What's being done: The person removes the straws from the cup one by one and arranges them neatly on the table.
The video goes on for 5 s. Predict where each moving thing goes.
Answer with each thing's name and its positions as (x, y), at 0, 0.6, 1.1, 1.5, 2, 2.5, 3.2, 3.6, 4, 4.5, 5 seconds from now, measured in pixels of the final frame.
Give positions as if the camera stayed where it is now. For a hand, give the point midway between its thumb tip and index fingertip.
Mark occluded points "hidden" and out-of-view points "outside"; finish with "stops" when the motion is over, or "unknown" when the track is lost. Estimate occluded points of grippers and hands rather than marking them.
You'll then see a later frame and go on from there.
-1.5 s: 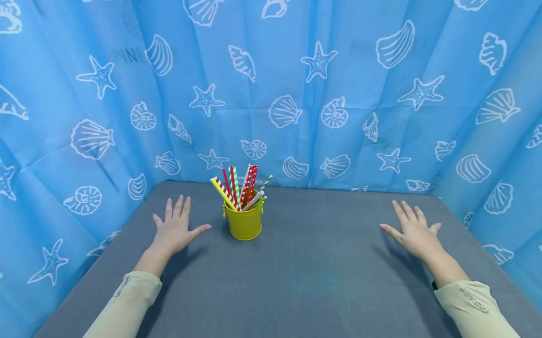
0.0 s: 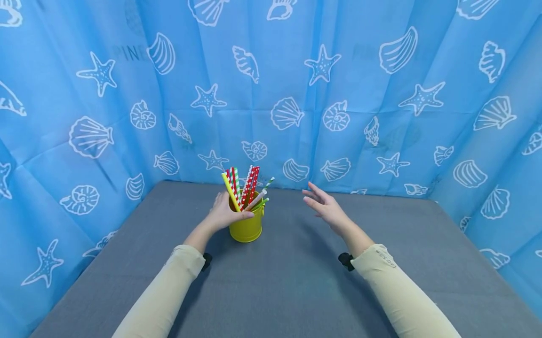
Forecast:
green and white striped straw: (264, 189) (264, 189) (264, 189) (264, 190) (269, 186) (285, 175) (304, 187) (304, 193) (303, 202) (299, 208) (298, 210)
right hand: (311, 190) (279, 183) (269, 183) (268, 184) (276, 175) (297, 161) (318, 164) (310, 174) (307, 184) (303, 191) (301, 196)

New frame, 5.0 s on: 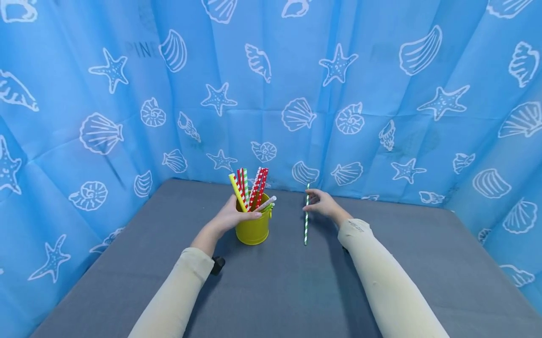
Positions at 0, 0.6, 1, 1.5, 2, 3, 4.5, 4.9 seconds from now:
green and white striped straw: (307, 214) (308, 216) (311, 218) (312, 220) (315, 218) (311, 227) stops
right hand: (310, 200) (308, 204) (310, 218) (308, 221) (308, 219) (314, 219) (273, 203) (271, 205)

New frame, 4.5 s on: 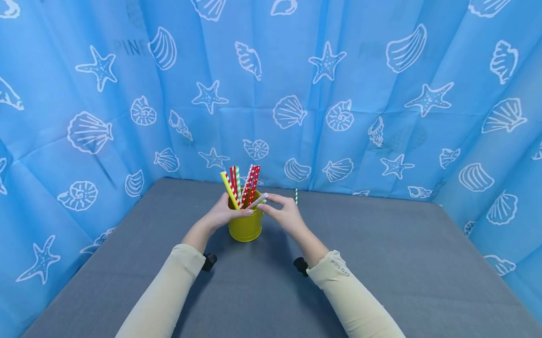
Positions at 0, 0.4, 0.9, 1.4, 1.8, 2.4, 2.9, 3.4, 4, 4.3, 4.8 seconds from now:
solid green straw: (260, 204) (261, 203) (266, 199) (277, 190) (286, 185) (304, 189) (315, 199) (315, 201) (315, 209) (314, 210) (313, 214)
right hand: (265, 200) (263, 202) (271, 195) (290, 179) (305, 170) (323, 164) (326, 172) (321, 179) (318, 190) (317, 192) (315, 199)

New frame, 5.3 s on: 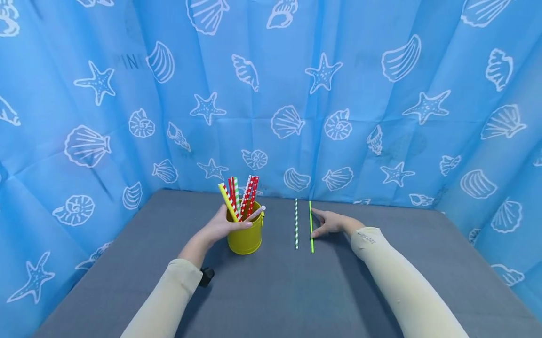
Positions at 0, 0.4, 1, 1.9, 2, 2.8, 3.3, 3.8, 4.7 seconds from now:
solid red straw: hidden hidden hidden (232, 198) (232, 198) (232, 198) (232, 198) (228, 199) (247, 197)
right hand: (316, 222) (315, 227) (315, 225) (301, 207) (290, 204) (247, 197) (235, 201) (229, 200) (251, 187)

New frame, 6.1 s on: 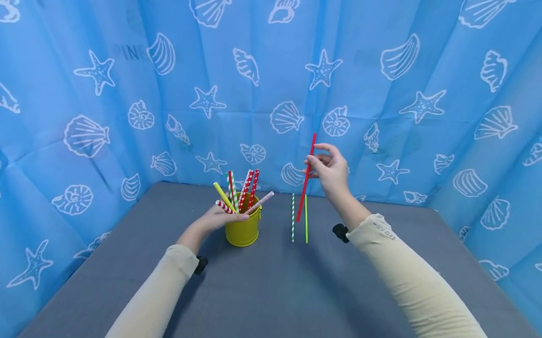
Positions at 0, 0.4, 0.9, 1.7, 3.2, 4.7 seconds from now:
solid red straw: (307, 177) (313, 185) (322, 199) (324, 216) (317, 221) (314, 218)
right hand: (315, 151) (318, 166) (324, 184) (326, 202) (322, 219) (323, 208)

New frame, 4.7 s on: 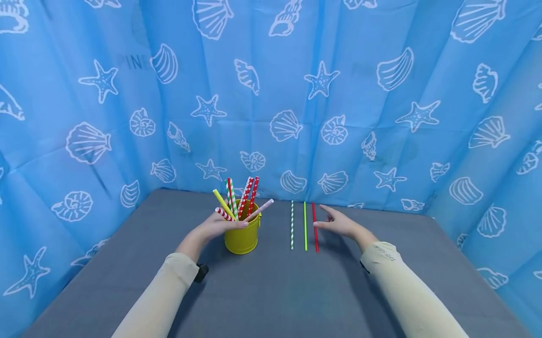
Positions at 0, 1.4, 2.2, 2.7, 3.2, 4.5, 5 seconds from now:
green and white striped straw: hidden hidden hidden hidden (229, 199) (249, 195) (279, 181)
right hand: (322, 215) (254, 175) (236, 185) (232, 189) (231, 192) (259, 175) (290, 159)

